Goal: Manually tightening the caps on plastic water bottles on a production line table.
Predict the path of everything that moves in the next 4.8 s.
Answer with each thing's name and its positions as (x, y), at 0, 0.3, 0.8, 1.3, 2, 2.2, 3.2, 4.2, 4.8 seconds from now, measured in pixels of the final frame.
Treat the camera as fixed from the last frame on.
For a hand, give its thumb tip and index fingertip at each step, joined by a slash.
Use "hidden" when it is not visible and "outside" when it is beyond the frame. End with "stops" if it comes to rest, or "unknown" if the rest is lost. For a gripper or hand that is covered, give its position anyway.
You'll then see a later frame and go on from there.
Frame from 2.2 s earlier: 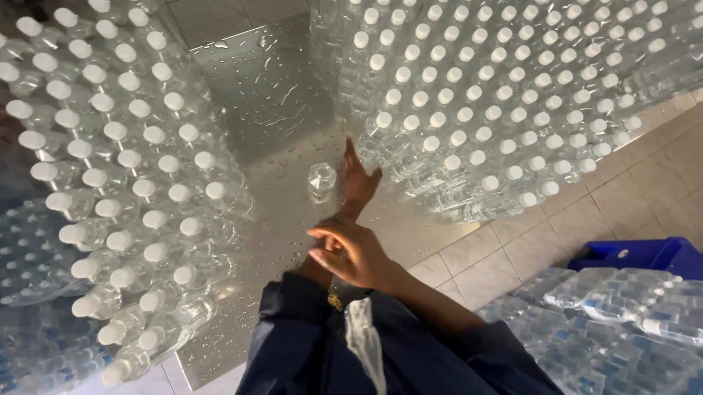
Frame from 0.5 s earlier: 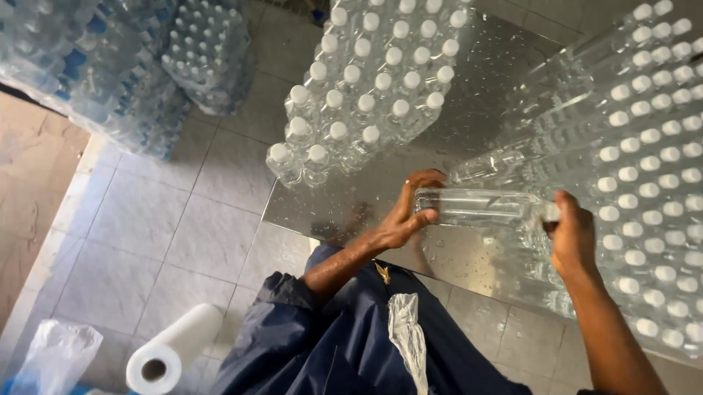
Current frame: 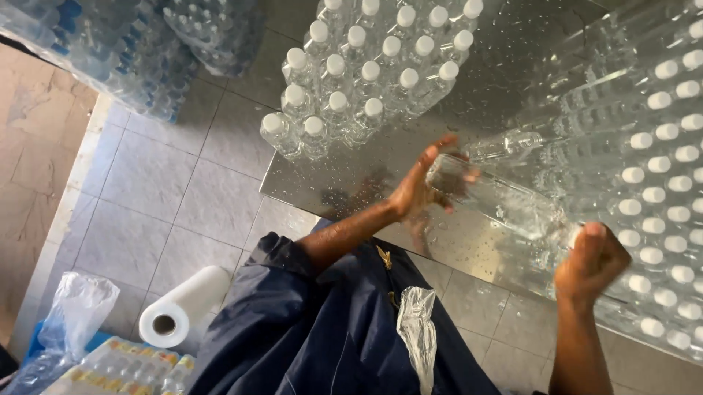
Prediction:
clear water bottle with white cap: (505, 201) (498, 211) (472, 216) (449, 187) (414, 119) (427, 116) stops
clear water bottle with white cap: hidden hidden hidden hidden hidden (621, 124) (494, 214) (588, 209) (527, 214)
left hand: (440, 160)/(461, 147) (454, 164)/(454, 174) (434, 201)/(454, 179) (411, 166)/(414, 147) (397, 138)/(386, 133) (427, 159)/(422, 152) (469, 233)/(464, 214) (508, 203)/(507, 164) (427, 166)/(437, 178)
right hand: (585, 225)/(577, 243) (562, 245)/(556, 241) (519, 225)/(518, 243) (500, 184)/(494, 207) (425, 101)/(439, 82) (604, 105)/(625, 102) (521, 192)/(516, 193) (614, 201)/(608, 175) (587, 208)/(588, 216)

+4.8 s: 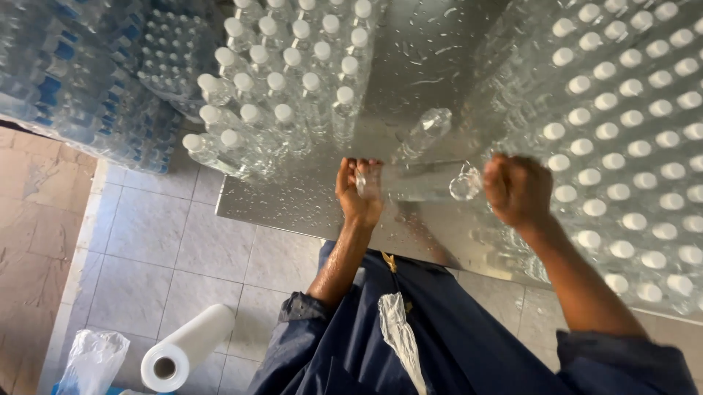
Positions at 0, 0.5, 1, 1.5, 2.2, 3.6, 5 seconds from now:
clear water bottle with white cap: (423, 181) (428, 198) (385, 220) (409, 213) outside outside outside
clear water bottle with white cap: hidden hidden hidden hidden hidden outside (458, 12)
left hand: (346, 158)/(356, 168) (370, 179)/(379, 183) (351, 181)/(368, 190) (388, 202)/(397, 194) (384, 150)/(390, 138) (429, 83)/(409, 51) (396, 18)/(417, 22)
right hand: (484, 168)/(494, 178) (486, 192)/(481, 207) (419, 226)/(439, 229) (440, 206)/(437, 216) outside outside outside

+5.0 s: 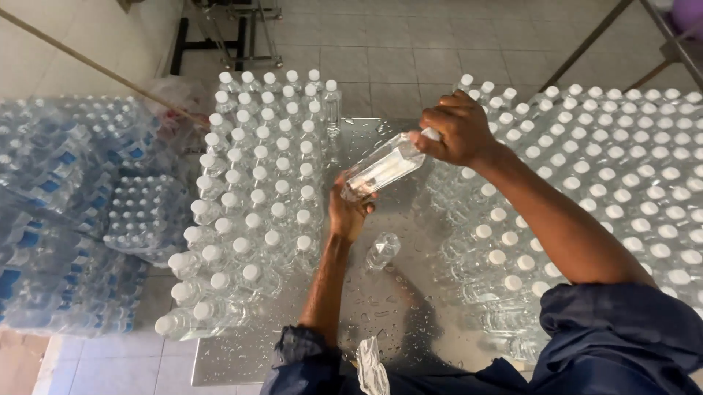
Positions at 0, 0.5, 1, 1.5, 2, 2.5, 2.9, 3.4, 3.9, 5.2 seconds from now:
clear water bottle with white cap: (384, 167) (412, 180) (430, 201) (405, 159) (342, 133) (333, 121) stops
clear water bottle with white cap: hidden hidden hidden hidden hidden hidden (446, 126) (405, 147) (392, 179) (371, 163)
left hand: (338, 180)/(356, 177) (350, 195)/(365, 192) (342, 198)/(364, 202) (361, 197)/(344, 171) (356, 248)/(358, 239) (353, 245)/(358, 242) (360, 248)/(360, 245) (395, 175)/(377, 147) (382, 204)/(370, 187) (333, 191)/(335, 177)
right hand: (410, 137)/(429, 132) (461, 136)/(471, 157) (489, 195)/(505, 195) (461, 112)/(477, 143) (344, 102)/(358, 109) (348, 103)/(348, 99) (445, 108)/(462, 100) (418, 121)/(437, 139) (403, 157)/(414, 172) (419, 120)/(429, 132)

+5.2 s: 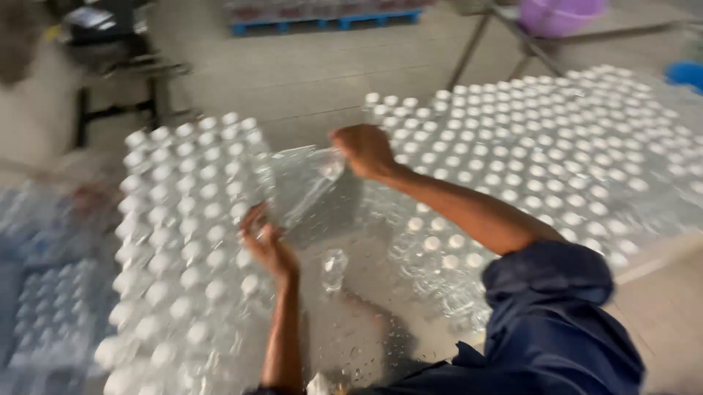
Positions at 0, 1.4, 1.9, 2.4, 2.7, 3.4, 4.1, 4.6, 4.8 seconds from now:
clear water bottle with white cap: (302, 192) (360, 265) (349, 217) (287, 184) (265, 188) (256, 187) stops
clear water bottle with white cap: hidden hidden hidden hidden hidden (358, 157) (331, 203) (311, 216) (303, 209)
left hand: (270, 226)/(270, 212) (300, 248)/(355, 254) (309, 223)/(296, 216) (306, 270)/(293, 259) (305, 295)/(301, 283) (303, 284)/(305, 283) (326, 228)/(310, 212) (321, 237)/(292, 213) (277, 231)/(280, 220)
right hand: (332, 144)/(345, 153) (370, 239)/(379, 221) (375, 195)/(373, 186) (272, 157)/(292, 160) (243, 169)/(266, 163) (359, 150)/(367, 139) (334, 180)/(344, 190) (306, 176)/(322, 180) (286, 175)/(305, 170)

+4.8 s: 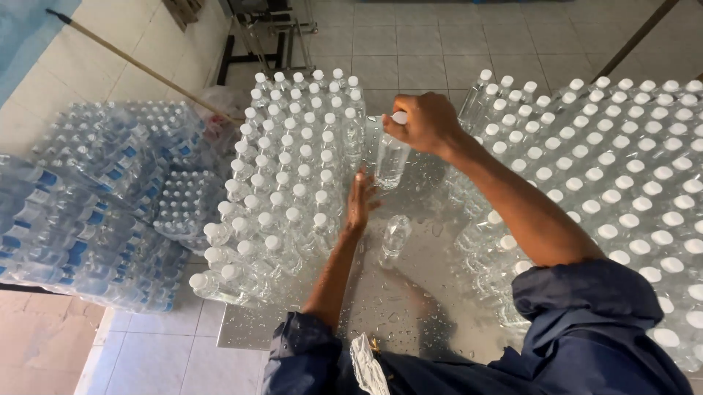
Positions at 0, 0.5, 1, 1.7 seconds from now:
clear water bottle with white cap: (391, 156) (381, 140) (391, 156) (381, 170)
left hand: (362, 172)/(366, 166) (343, 167)/(346, 159) (355, 166)/(379, 166) (365, 172)/(395, 176)
right hand: (385, 118)/(404, 119) (399, 84)/(433, 94) (414, 100)/(437, 110) (364, 137)/(393, 124)

